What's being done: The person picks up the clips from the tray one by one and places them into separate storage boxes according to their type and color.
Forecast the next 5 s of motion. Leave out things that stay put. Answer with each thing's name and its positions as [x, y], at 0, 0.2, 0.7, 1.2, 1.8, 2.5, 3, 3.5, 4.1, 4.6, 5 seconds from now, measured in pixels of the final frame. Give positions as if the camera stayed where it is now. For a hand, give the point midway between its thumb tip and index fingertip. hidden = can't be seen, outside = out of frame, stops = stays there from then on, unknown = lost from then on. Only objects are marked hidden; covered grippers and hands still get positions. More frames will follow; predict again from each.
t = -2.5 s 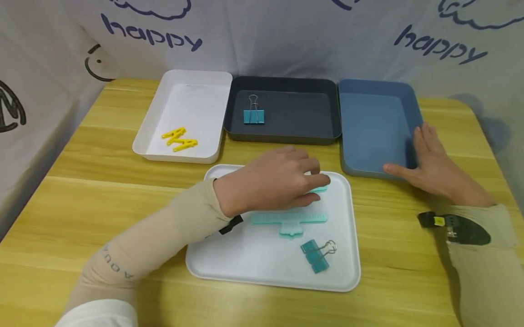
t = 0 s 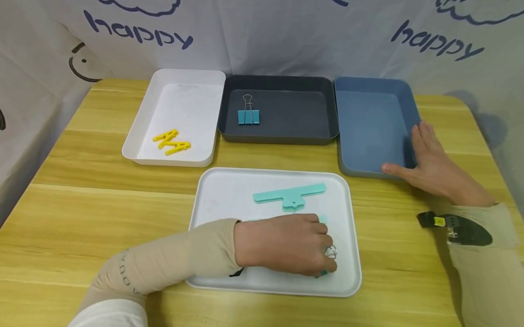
teal binder clip: [323, 272] [322, 272] [321, 273] [322, 272] [321, 274] [321, 274] [322, 271] [322, 262] [322, 249] [324, 226] [323, 204]
left hand: [317, 263] [314, 263] [312, 264] [315, 263] [314, 262] [313, 262] [316, 258] [314, 250] [311, 236] [311, 215] [311, 199]

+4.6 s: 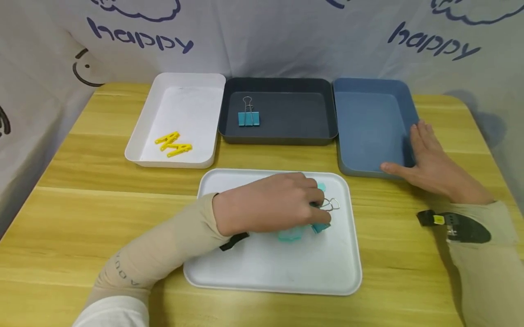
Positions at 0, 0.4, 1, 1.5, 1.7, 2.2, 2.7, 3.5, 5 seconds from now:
teal binder clip: [321, 224] [319, 204] [318, 182] [314, 156] [309, 145] [298, 133] [291, 126] [291, 120] [281, 123]
left hand: [311, 214] [310, 198] [312, 179] [307, 156] [302, 145] [292, 133] [286, 126] [288, 120] [278, 121]

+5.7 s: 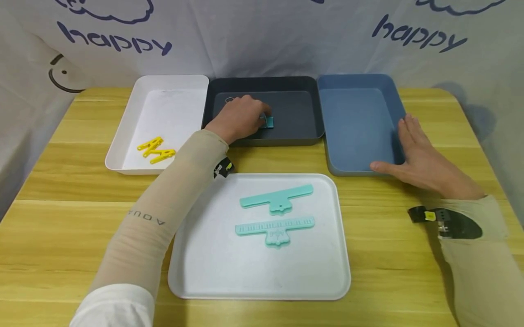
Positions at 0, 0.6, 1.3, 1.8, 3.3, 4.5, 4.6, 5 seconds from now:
left hand: [266, 121] [265, 118] [266, 115] [267, 121] [276, 159] [278, 179] [277, 182] [271, 192]

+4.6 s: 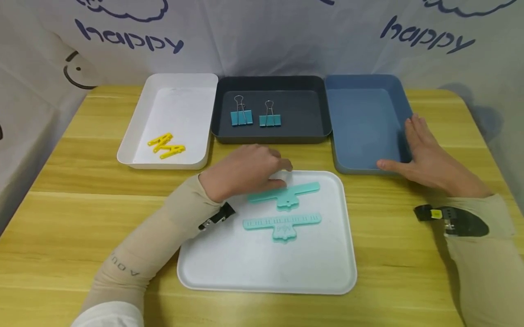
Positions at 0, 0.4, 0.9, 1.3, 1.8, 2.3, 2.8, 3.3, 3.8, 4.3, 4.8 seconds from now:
mint green bag clip: [286, 194] [286, 194] [286, 194] [286, 194] [285, 194] [284, 194] [284, 194] [283, 194] [285, 193] [292, 187] [299, 176]
left hand: [284, 179] [279, 189] [276, 194] [276, 195] [276, 193] [276, 192] [275, 192] [275, 193] [277, 190] [282, 183] [287, 171]

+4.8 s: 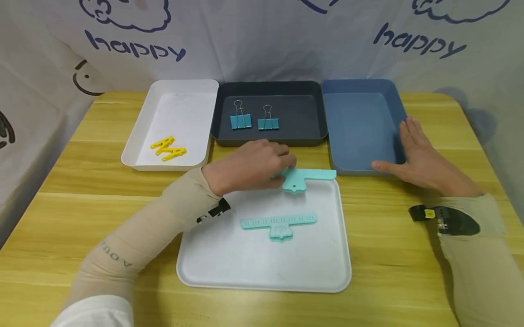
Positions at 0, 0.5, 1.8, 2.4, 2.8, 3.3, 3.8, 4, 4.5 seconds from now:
mint green bag clip: [295, 177] [296, 171] [315, 149] [327, 143] [339, 141] [348, 140] [355, 135] stops
left hand: [284, 172] [284, 168] [300, 149] [312, 143] [323, 140] [333, 139] [341, 135] [345, 131] [350, 130]

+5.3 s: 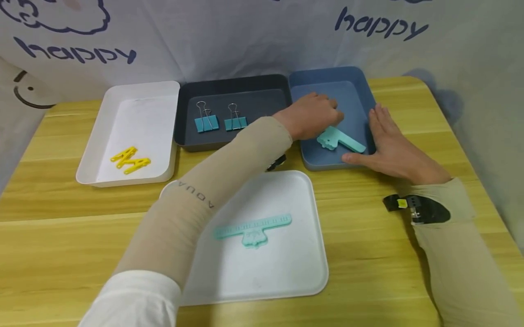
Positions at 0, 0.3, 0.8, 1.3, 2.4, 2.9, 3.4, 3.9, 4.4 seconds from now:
left hand: [329, 123] [328, 126] [326, 128] [325, 128] [320, 118] [315, 113] [308, 116] [305, 125] [300, 135]

